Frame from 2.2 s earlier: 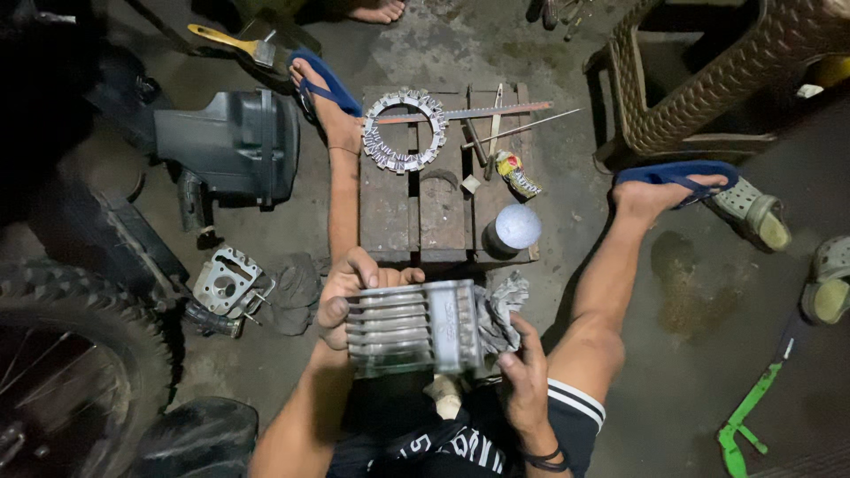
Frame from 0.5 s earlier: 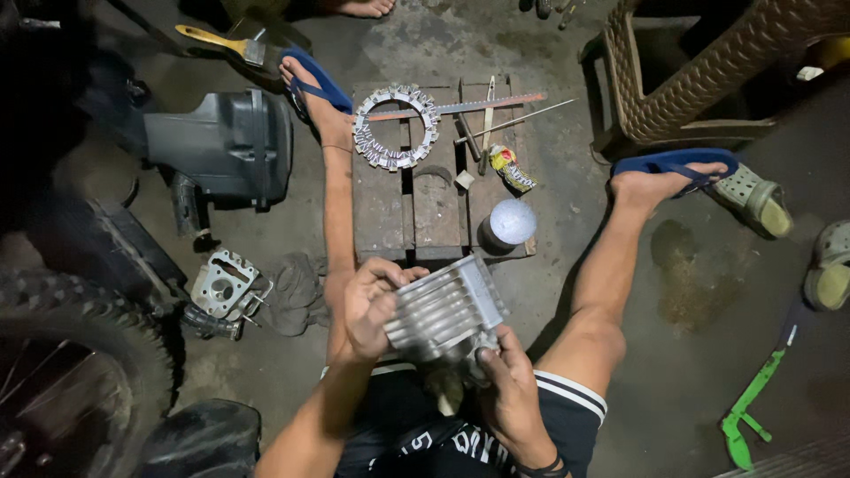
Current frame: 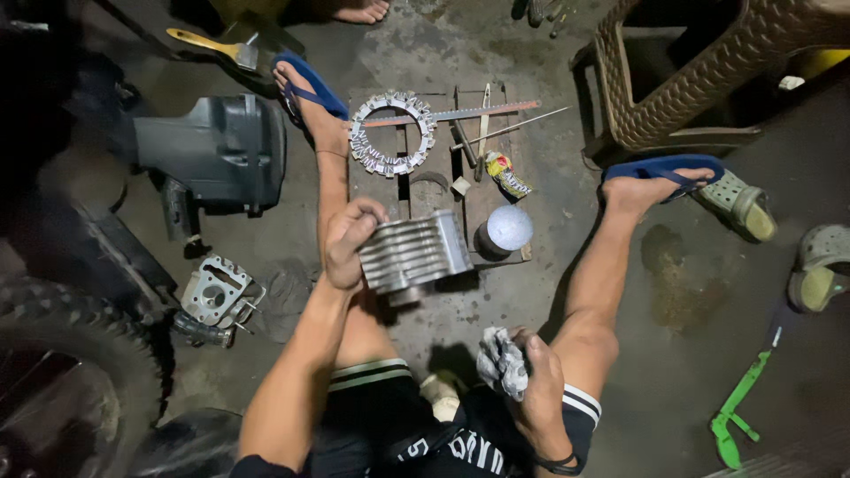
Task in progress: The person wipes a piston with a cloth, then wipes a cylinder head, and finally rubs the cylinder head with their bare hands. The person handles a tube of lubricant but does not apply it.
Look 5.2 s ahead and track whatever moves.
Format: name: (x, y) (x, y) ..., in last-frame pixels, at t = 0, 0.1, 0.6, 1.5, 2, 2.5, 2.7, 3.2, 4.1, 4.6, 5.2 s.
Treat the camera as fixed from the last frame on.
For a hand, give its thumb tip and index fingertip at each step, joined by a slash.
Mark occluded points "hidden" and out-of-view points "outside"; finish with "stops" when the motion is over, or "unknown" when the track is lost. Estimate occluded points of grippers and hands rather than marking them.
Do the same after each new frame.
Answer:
finned metal cylinder head: (414, 254) (423, 241) (417, 233) (399, 242) stops
small crumpled light grey cloth: (502, 361) (496, 360) (501, 357) (489, 355) (488, 354) (462, 334) (444, 357) (446, 375) (453, 370) (452, 371) (459, 363)
grey metal piston: (505, 231) (505, 231) (505, 231) (505, 231) (505, 231) (505, 231) (505, 231) (505, 231) (505, 231) (505, 231) (520, 247)
left hand: (373, 221)/(384, 220) (387, 205)/(395, 208) (385, 191)/(396, 195) (357, 201)/(359, 196) (349, 206)/(351, 194) (477, 388)/(456, 336) (450, 352)/(448, 336) (460, 361)/(445, 373) (465, 360)/(460, 362) (464, 361)/(458, 363) (472, 354)/(471, 349)
right hand: (530, 336)/(511, 346) (520, 334)/(502, 347) (522, 334)/(505, 338) (508, 329)/(507, 351) (505, 331)/(505, 351) (479, 336)/(472, 323) (460, 357)/(444, 347) (493, 339)/(488, 321) (503, 281)/(513, 253) (507, 269)/(512, 244) (551, 284)/(543, 281)

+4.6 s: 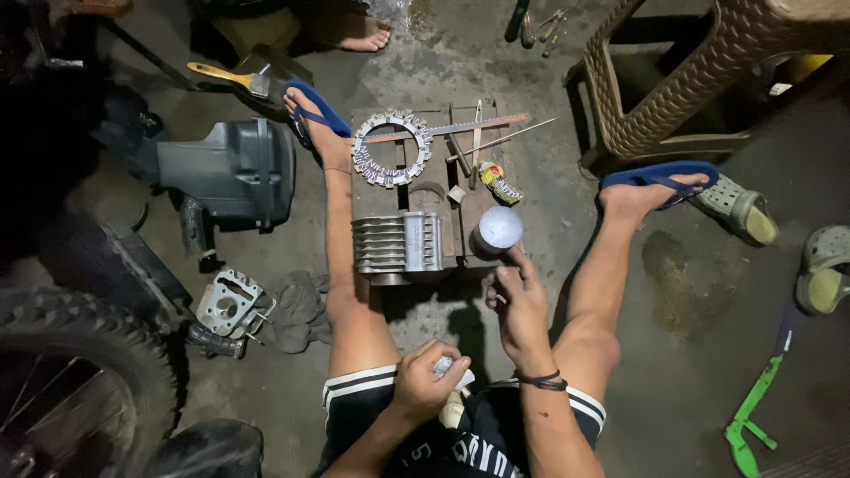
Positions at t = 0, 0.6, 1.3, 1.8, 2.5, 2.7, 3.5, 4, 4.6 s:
small crumpled light grey cloth: (452, 369) (458, 360) (450, 329) (455, 335) (446, 348) (449, 345) (461, 332) (469, 342) (475, 332)
grey metal piston: (497, 231) (511, 245) (479, 295) (482, 300) (476, 313) (474, 319) (466, 277) (472, 286) (480, 279)
left hand: (463, 359)/(457, 362) (469, 352)/(469, 347) (497, 318)/(457, 271) (492, 316)/(458, 282) (439, 317)/(478, 284) (437, 306)/(491, 283) (438, 288)/(496, 271) (440, 293)/(498, 281) (450, 287)/(509, 278)
right hand: (501, 269)/(506, 246) (542, 281)/(535, 278) (547, 330)/(499, 309) (532, 329)/(502, 316) (584, 383)/(544, 351) (579, 377)/(543, 347) (569, 358)/(541, 337) (553, 371)/(526, 347) (547, 372)/(521, 345)

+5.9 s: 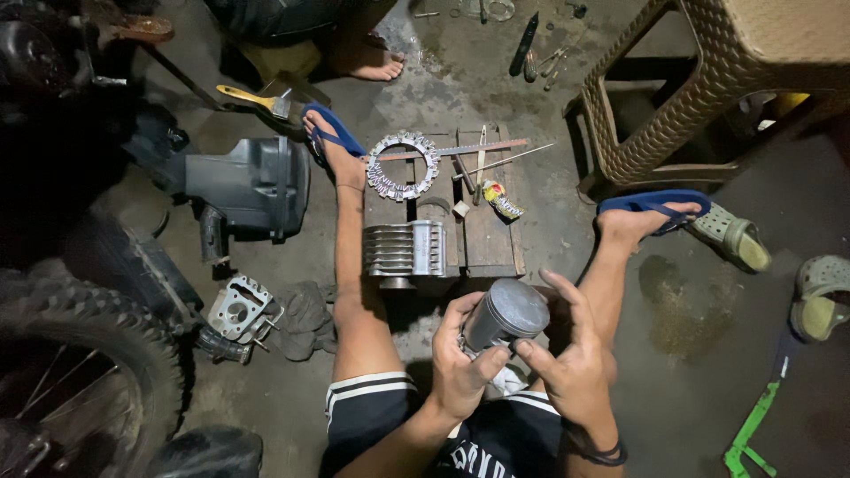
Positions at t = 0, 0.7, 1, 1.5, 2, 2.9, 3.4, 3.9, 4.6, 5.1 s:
small crumpled light grey cloth: (506, 380) (507, 376) (502, 369) (365, 229) (347, 180) (379, 248) (404, 304) (414, 311) stops
grey metal piston: (506, 316) (508, 313) (495, 308) (429, 159) (391, 155) stops
yellow squeeze tube: (502, 200) (502, 200) (502, 200) (502, 200) (502, 200) (499, 190) (449, 270) (450, 292) stops
left hand: (506, 350)/(487, 299) (505, 345)/(490, 299) (495, 339)/(478, 291) (367, 209)/(357, 197) (352, 165)/(348, 159) (460, 319)/(471, 318) (433, 291)/(421, 268) (449, 299)/(434, 276) stops
right hand: (519, 339)/(546, 275) (519, 335)/(542, 276) (505, 331)/(527, 264) (432, 179)/(453, 120) (398, 181)/(397, 128) (500, 192)/(512, 190) (452, 272)/(450, 268) (456, 294)/(454, 292) (460, 295)/(458, 296) (459, 295)/(458, 298)

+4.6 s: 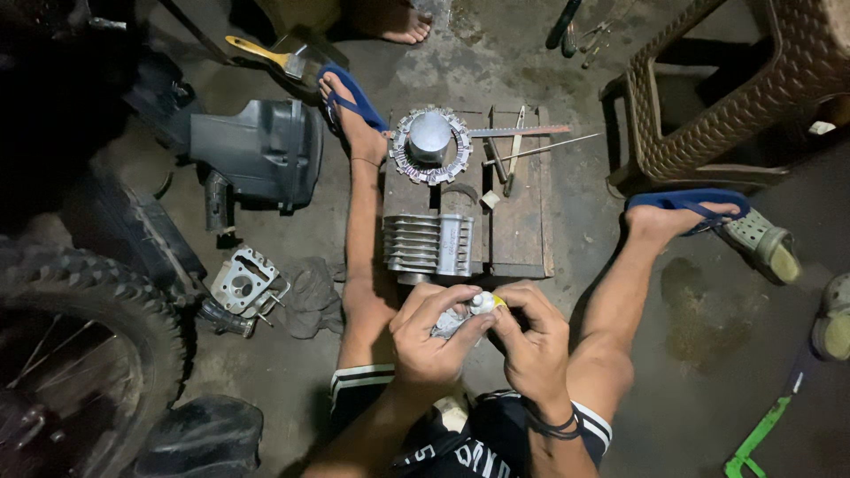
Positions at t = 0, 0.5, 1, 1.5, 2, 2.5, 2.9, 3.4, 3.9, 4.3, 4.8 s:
small crumpled light grey cloth: (448, 321) (446, 318) (448, 317) (437, 292) hidden hidden hidden (462, 346) (475, 375) stops
yellow squeeze tube: (489, 304) (486, 302) (488, 301) (505, 298) (514, 298) (511, 296) (512, 300) (491, 312) (485, 333) (486, 327) (500, 319)
small off-white tube cap: (490, 199) (490, 199) (490, 199) (490, 199) (490, 199) (490, 199) (490, 199) (490, 199) (492, 197) (513, 195) (524, 309)
left hand: (490, 314)/(474, 291) (489, 312)/(471, 288) (488, 313)/(474, 291) (484, 309)/(450, 226) (468, 297)/(448, 234) (462, 275)/(451, 249) (445, 274)/(444, 297) (496, 342)/(472, 288) (488, 342)/(487, 338) (490, 333)/(491, 321) (500, 328)/(493, 325)
right hand: (493, 305)/(489, 305) (492, 306)/(488, 307) (492, 302)/(485, 305) (511, 296)/(504, 293) (520, 297)/(513, 295) (517, 296)/(511, 294) (517, 299)/(512, 295) (500, 309)/(493, 296) (508, 216)/(500, 188) (512, 207)/(522, 191) (535, 317)/(523, 295)

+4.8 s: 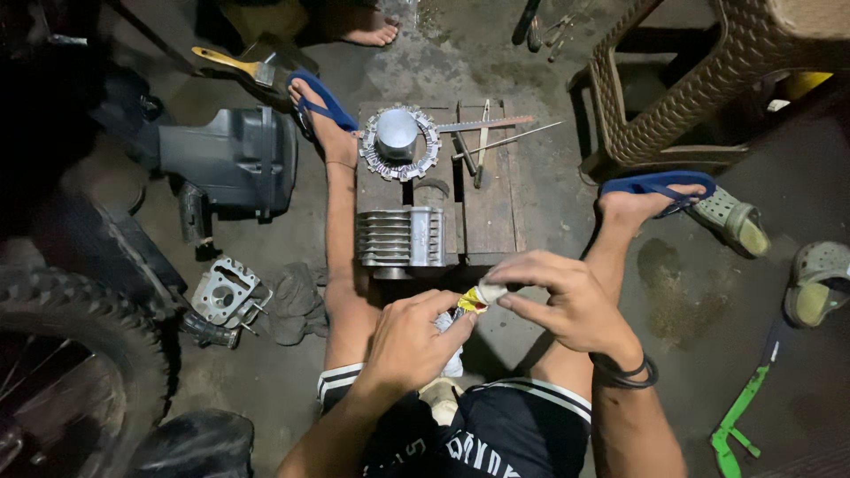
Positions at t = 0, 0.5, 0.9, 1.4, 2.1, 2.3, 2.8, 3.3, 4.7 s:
small crumpled light grey cloth: (452, 356) (451, 341) (447, 331) (444, 327) (439, 323) (447, 317) (451, 318) (431, 312) (352, 170)
yellow squeeze tube: (469, 304) (473, 309) (465, 303) (474, 294) (465, 162) (455, 165) stops
small off-white tube cap: (490, 291) (492, 300) (486, 287) (493, 279) (494, 164) (480, 150) stops
left hand: (471, 313)/(466, 311) (473, 319)/(472, 309) (469, 312)/(465, 296) (476, 310)/(465, 279) (423, 321)/(419, 311) (431, 319)/(419, 324) (440, 317)/(451, 305) (421, 318)/(419, 306) (364, 169)/(342, 148)
right hand: (503, 299)/(490, 279) (493, 291)/(519, 287) (489, 291)/(501, 289) (502, 268)/(517, 282) (500, 174)/(515, 157) (515, 226)/(517, 208) (459, 311)/(455, 294) (450, 318)/(445, 309) (476, 288)/(472, 276)

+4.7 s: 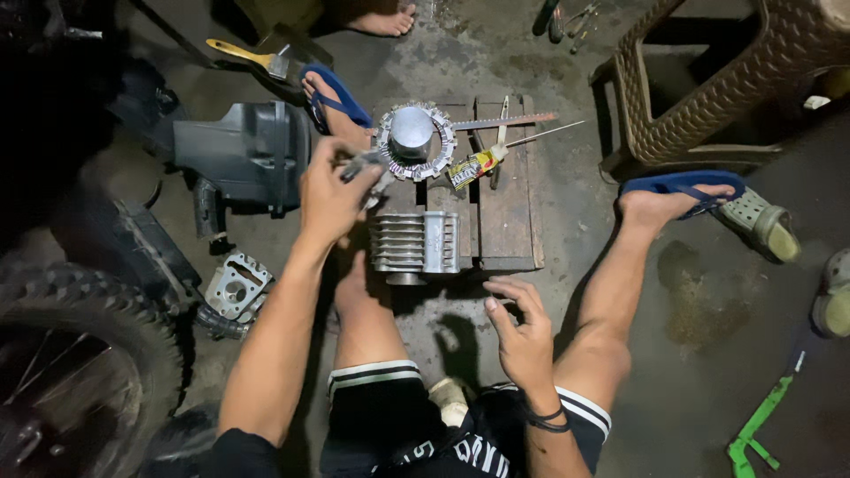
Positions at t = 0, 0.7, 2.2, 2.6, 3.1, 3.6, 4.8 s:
finned metal cylinder head: (416, 244) (419, 237) (496, 230) stops
small crumpled light grey cloth: (365, 170) (396, 178) stops
left hand: (378, 169)/(356, 147) (431, 279)/(417, 205) (507, 263)/(499, 201) stops
right hand: (491, 295)/(487, 283) (489, 292)/(485, 279) (496, 286)/(518, 231) (502, 282)/(516, 234) (506, 279)/(518, 234) (501, 268)/(516, 231) (515, 277)/(522, 233)

